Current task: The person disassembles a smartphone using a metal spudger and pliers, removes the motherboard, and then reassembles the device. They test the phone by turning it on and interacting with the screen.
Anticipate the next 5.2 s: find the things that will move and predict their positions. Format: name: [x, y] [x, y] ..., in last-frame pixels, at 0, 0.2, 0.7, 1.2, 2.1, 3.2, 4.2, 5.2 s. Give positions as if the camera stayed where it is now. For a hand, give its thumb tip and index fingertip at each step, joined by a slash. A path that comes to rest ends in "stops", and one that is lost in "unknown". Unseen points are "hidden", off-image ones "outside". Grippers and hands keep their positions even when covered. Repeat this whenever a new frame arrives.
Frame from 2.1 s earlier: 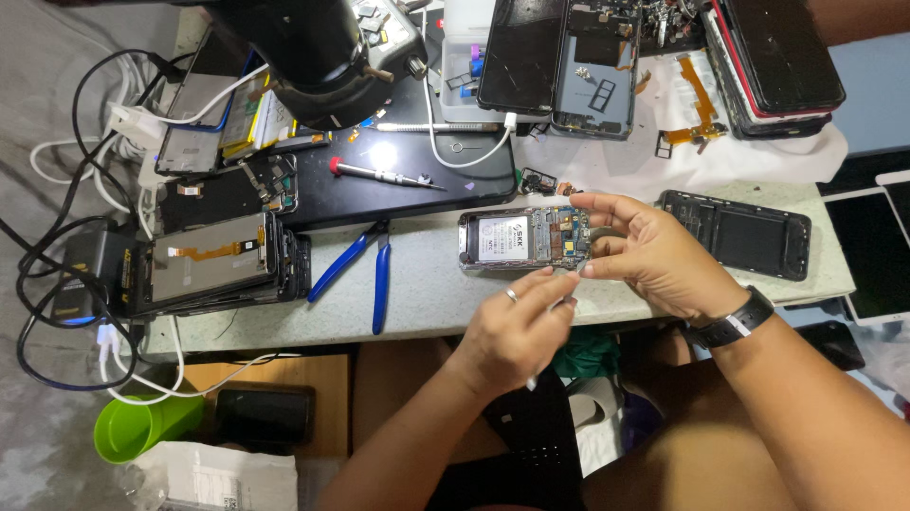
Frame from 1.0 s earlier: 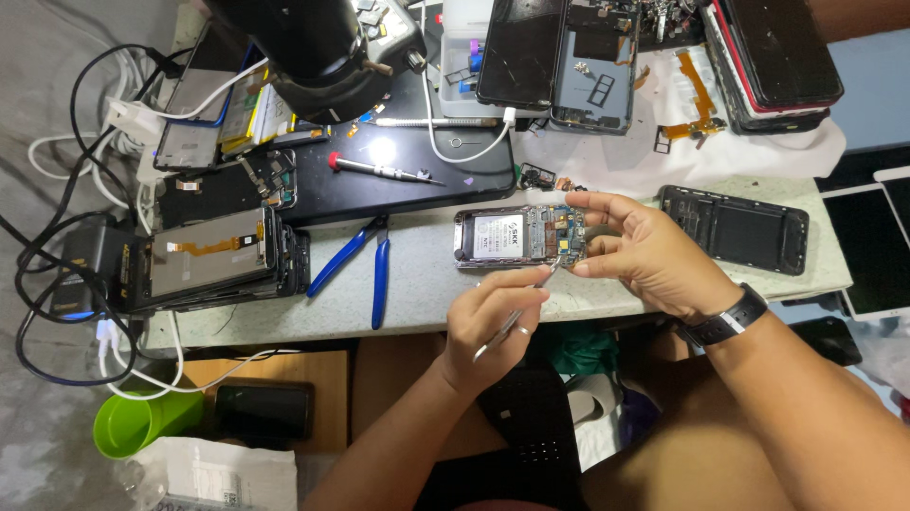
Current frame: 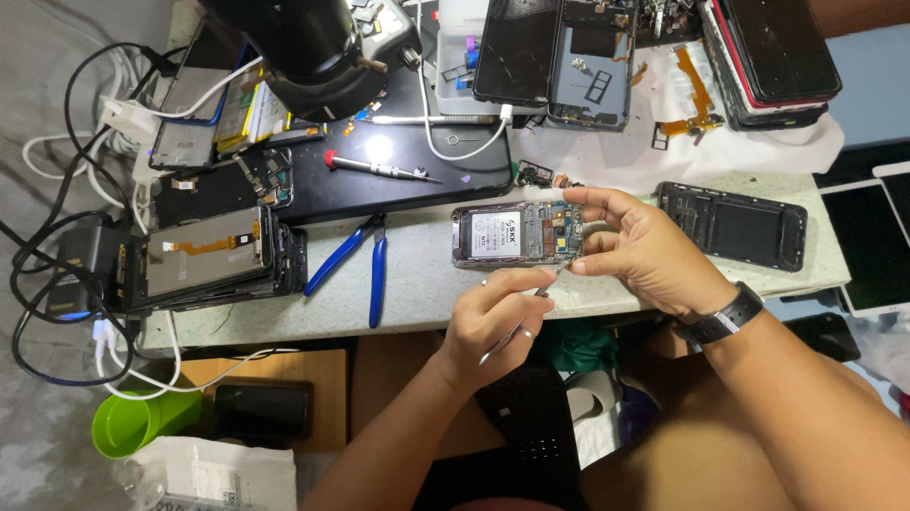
opened smartphone with white battery: [516, 234] [516, 234] [517, 235] [520, 225] [511, 233] [542, 203] [557, 189] [559, 185]
metal spudger: [520, 321] [521, 320] [507, 309] [545, 326] [490, 315] [468, 283] [443, 221] [485, 166]
left hand: [536, 311]/[543, 304] [537, 314]/[540, 307] [540, 298]/[534, 293] [555, 316]/[556, 308] [524, 293]/[517, 298] [499, 280]/[485, 273] [484, 215]/[446, 203] [529, 163]/[498, 148]
right hand: [577, 266]/[562, 197] [577, 265]/[563, 198] [574, 268]/[564, 199] [574, 262]/[567, 195] [568, 264]/[560, 197] [561, 245]/[582, 135] [603, 153]/[588, 143] [602, 148]/[589, 144]

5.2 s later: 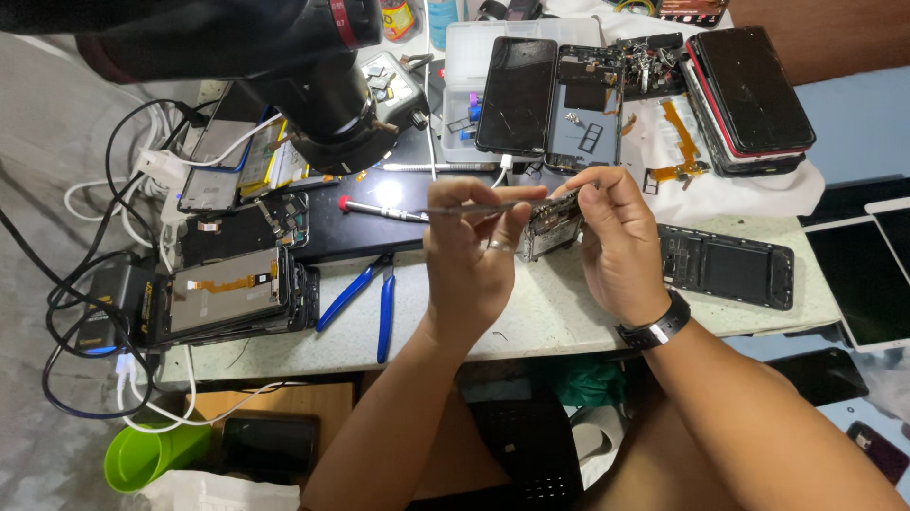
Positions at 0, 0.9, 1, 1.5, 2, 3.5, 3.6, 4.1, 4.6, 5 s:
opened smartphone with white battery: [552, 224] [550, 220] [550, 220] [547, 223] [552, 230] [532, 230] [532, 232] [534, 238] stops
metal spudger: [481, 209] [476, 203] [474, 206] [467, 174] [486, 223] [434, 201] [433, 202] [436, 205] stops
left hand: [521, 206]/[492, 193] [518, 197]/[486, 187] [519, 201]/[486, 189] [503, 180]/[471, 164] [530, 217]/[503, 208] [476, 195]/[440, 189] [474, 197]/[438, 187] [474, 203]/[440, 193] stops
right hand: [589, 191]/[577, 186] [598, 179]/[566, 179] [596, 179]/[564, 177] [598, 177]/[564, 180] [595, 181]/[565, 184] [522, 270]/[526, 180] [524, 274]/[520, 184] [524, 273]/[522, 185] [526, 270]/[532, 179] [525, 271]/[531, 181]

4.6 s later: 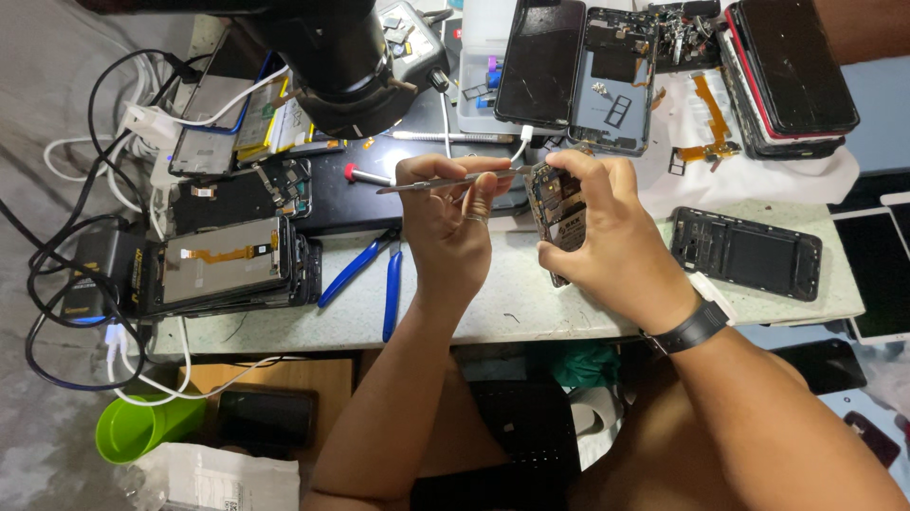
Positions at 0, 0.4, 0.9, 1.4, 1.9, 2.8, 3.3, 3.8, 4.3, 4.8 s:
opened smartphone with white battery: [560, 216] [560, 215] [559, 216] [560, 224] [577, 239] [578, 239] [569, 243] [569, 247] [569, 251] [573, 255]
metal spudger: [452, 180] [456, 180] [455, 161] [465, 160] [478, 169] [488, 216] [486, 203] [480, 194] [482, 200] [502, 215]
left hand: [491, 179]/[460, 168] [498, 177]/[464, 166] [492, 159]/[466, 149] [495, 160]/[468, 148] [506, 170]/[480, 160] [526, 215]/[493, 205] [510, 207]/[481, 190] [503, 199]/[480, 181] [507, 206]/[486, 189] [509, 211]/[493, 192]
right hand: [544, 249]/[558, 152] [544, 250]/[557, 154] [547, 250]/[547, 154] [538, 242]/[552, 160] [548, 250]/[558, 179] [552, 251]/[567, 177] [542, 257]/[552, 185] [546, 265]/[546, 196] [548, 265]/[544, 199] [557, 271]/[543, 206]

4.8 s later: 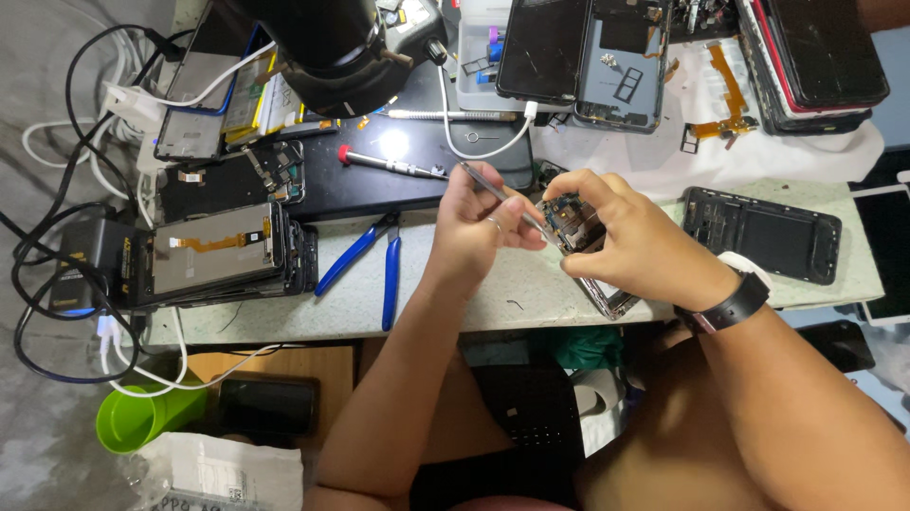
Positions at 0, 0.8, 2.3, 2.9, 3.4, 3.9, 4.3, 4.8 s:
opened smartphone with white battery: [586, 247] [598, 238] [602, 244] [595, 241] [589, 244] [582, 238] [582, 225] [570, 224]
metal spudger: [509, 203] [506, 215] [502, 190] [505, 197] [495, 192] [490, 188] [501, 193] [483, 187]
left hand: [516, 198]/[499, 178] [546, 214]/[513, 199] [533, 195]/[517, 187] [518, 188]/[507, 185] [505, 179]/[495, 178] stops
right hand: [568, 264]/[554, 195] [570, 255]/[570, 183] [572, 268]/[567, 192] [571, 266]/[565, 176] [585, 249]/[563, 168] [580, 230]/[567, 158] [585, 220]/[585, 148] [572, 221]/[589, 152]

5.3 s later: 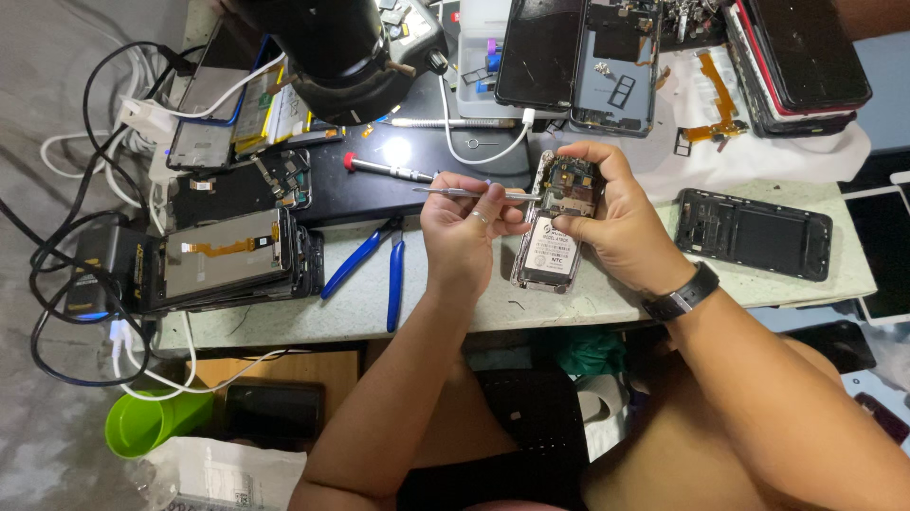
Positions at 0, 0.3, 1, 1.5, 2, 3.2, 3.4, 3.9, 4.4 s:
opened smartphone with white battery: [559, 224] [555, 224] [560, 208] [571, 211] [563, 220] [533, 222] [536, 221] stops
metal spudger: [478, 194] [479, 194] [507, 226] [533, 203] [526, 204] [456, 220] [511, 278] [519, 259] [458, 251]
left hand: [496, 185]/[484, 185] [497, 184]/[486, 185] [543, 210]/[538, 207] [556, 214]/[549, 196] [558, 213]/[545, 197] [471, 208]/[452, 195] [505, 282]/[519, 250] [486, 267]/[499, 251] [408, 282]/[380, 272]
right hand: [555, 224]/[562, 154] [556, 228]/[570, 156] [546, 227]/[588, 162] [549, 233]/[577, 189] [564, 248]/[571, 205] [559, 247]/[575, 191] [563, 245]/[581, 189] [565, 241]/[583, 187] [567, 238]/[585, 186]

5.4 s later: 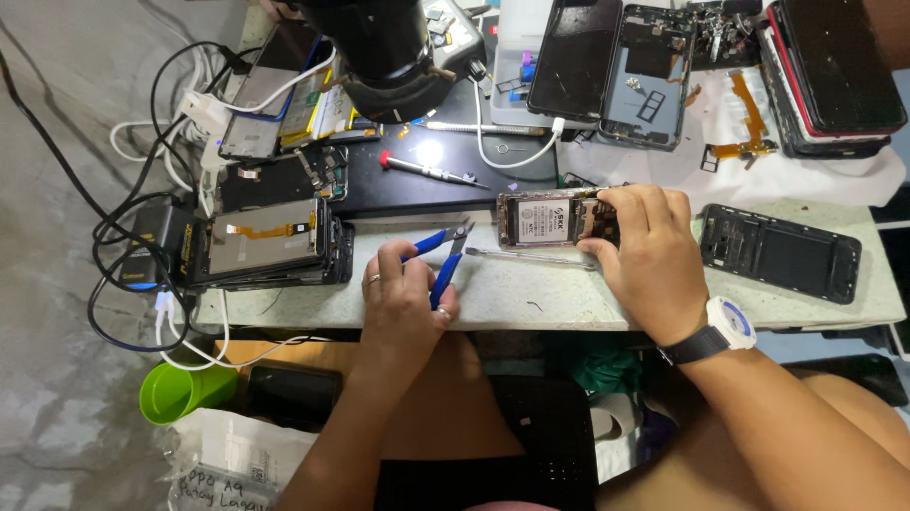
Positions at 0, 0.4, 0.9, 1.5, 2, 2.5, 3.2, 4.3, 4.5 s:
blue-handled cutting pliers: [439, 257] [454, 259] [556, 242] [558, 238] [559, 236] [560, 231] [551, 223] [425, 253] [432, 253]
left hand: [450, 290]/[429, 281] [459, 292]/[446, 267] [546, 282]/[533, 261] [549, 283]/[532, 259] [551, 279]/[536, 257] [550, 275]/[539, 252] [557, 244]/[530, 250] [445, 283]/[408, 258] [467, 265]/[423, 241]

